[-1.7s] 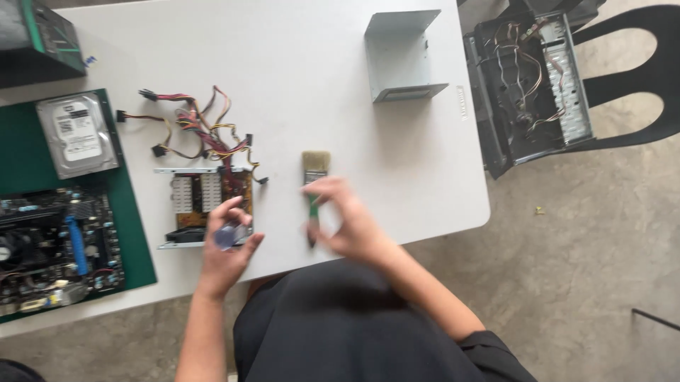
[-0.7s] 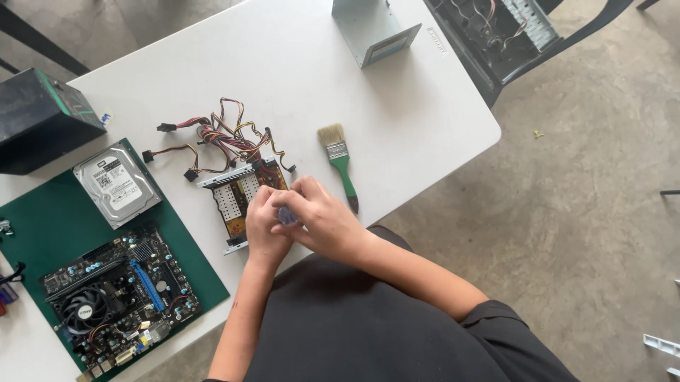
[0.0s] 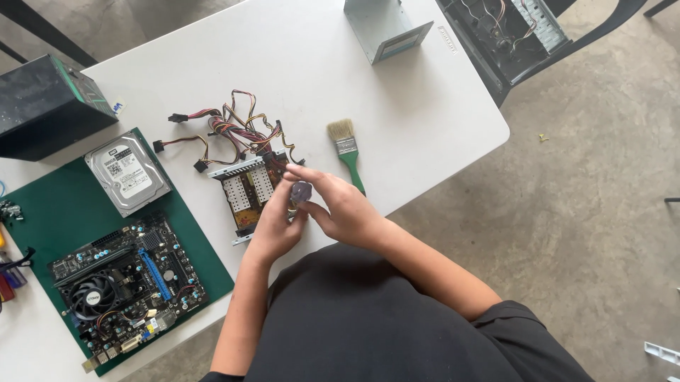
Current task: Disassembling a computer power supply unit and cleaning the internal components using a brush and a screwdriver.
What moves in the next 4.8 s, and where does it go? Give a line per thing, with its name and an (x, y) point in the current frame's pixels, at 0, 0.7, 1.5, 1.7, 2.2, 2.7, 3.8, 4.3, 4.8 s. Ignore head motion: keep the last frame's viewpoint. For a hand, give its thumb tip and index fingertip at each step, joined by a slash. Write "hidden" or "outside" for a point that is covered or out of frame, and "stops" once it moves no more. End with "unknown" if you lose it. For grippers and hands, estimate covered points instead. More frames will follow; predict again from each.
screwdriver with clear purple handle: (300, 193) (284, 191) (345, 162) (367, 158) (377, 170) (375, 172) (326, 184) (300, 194) (289, 202)
left hand: (307, 206)/(309, 184) (309, 197)/(291, 177) (290, 201)/(291, 193) (304, 201)/(306, 193) (300, 196)/(302, 195) (302, 194)/(305, 198) (192, 218)/(189, 220) (12, 238)/(5, 235) (0, 214)/outside
right hand: (297, 202)/(286, 163) (284, 215)/(277, 172) (336, 172)/(343, 136) (357, 164)/(369, 132) (369, 176)/(379, 147) (363, 179)/(371, 148) (322, 190)/(321, 162) (298, 199)/(302, 173) (289, 209)/(292, 185)

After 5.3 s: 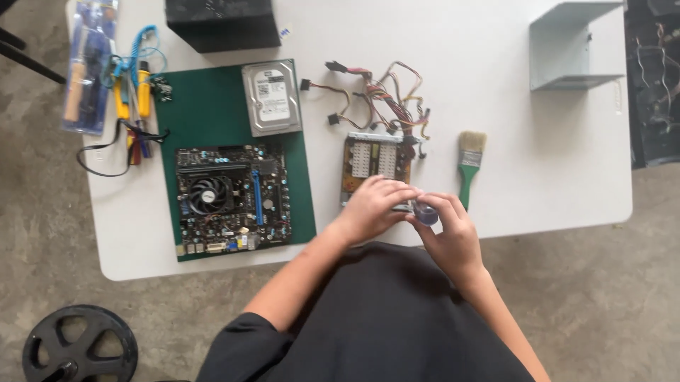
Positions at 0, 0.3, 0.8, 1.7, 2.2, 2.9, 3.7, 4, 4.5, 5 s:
screwdriver with clear purple handle: (424, 211) (433, 204) (314, 183) (320, 186) (325, 187) (346, 200) (351, 200) (359, 207) (356, 206) (351, 203)
left hand: (409, 216)/(417, 193) (424, 216)/(437, 184) (329, 190)/(319, 169) (333, 193)/(325, 172) (344, 195)/(331, 176) (368, 193)/(342, 196) (363, 217)/(359, 183) (371, 219)/(375, 191) (374, 224)/(359, 197) (377, 218)/(365, 197)
right hand: (407, 214)/(420, 199) (418, 209)/(432, 182) (493, 274)/(489, 270) (492, 346)/(476, 348) (504, 369)/(488, 370) (504, 303)/(476, 305) (504, 304)/(492, 304) (505, 305)/(488, 301) (501, 305)/(483, 300) (499, 306)/(484, 302)

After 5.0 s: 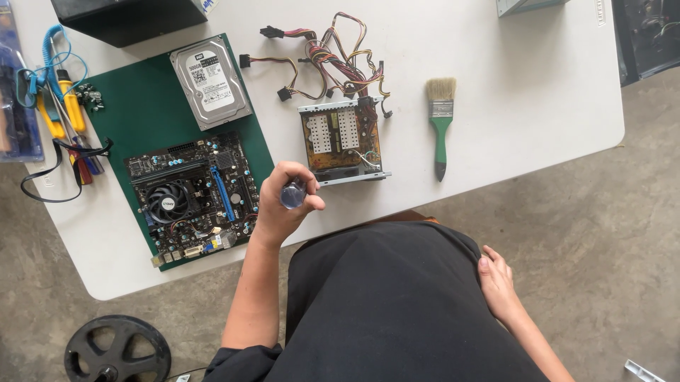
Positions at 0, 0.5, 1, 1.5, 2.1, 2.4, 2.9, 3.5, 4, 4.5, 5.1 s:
screwdriver with clear purple handle: (293, 193) (292, 191) (309, 184) (296, 195) (298, 189) (304, 183) (309, 191) (299, 193) (294, 185) stops
left hand: (323, 205)/(309, 182) (317, 201)/(306, 173) (316, 192)/(323, 165) (329, 193)/(290, 183) (282, 200)/(304, 181) (293, 191)/(316, 167) (310, 202)/(323, 181) (334, 195)/(297, 178) (293, 214)/(303, 176) (284, 187)/(304, 173) (286, 185)/(305, 174)

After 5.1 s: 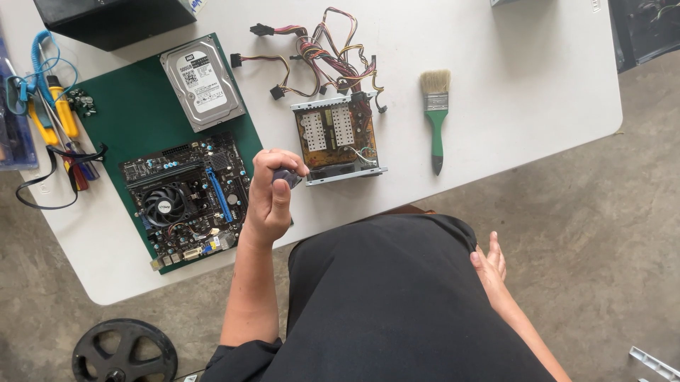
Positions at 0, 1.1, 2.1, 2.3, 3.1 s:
screwdriver with clear purple handle: (287, 178) (288, 180) (292, 192) (290, 191) (295, 190)
left hand: (276, 182)/(296, 170) (281, 192)/(297, 169) (318, 200)/(303, 172) (316, 217)/(299, 179) (319, 216)/(307, 171)
right hand: (475, 251)/(471, 238) (482, 256)/(472, 266) (482, 255)/(473, 256) (482, 256)/(471, 254) (483, 253)/(475, 246)

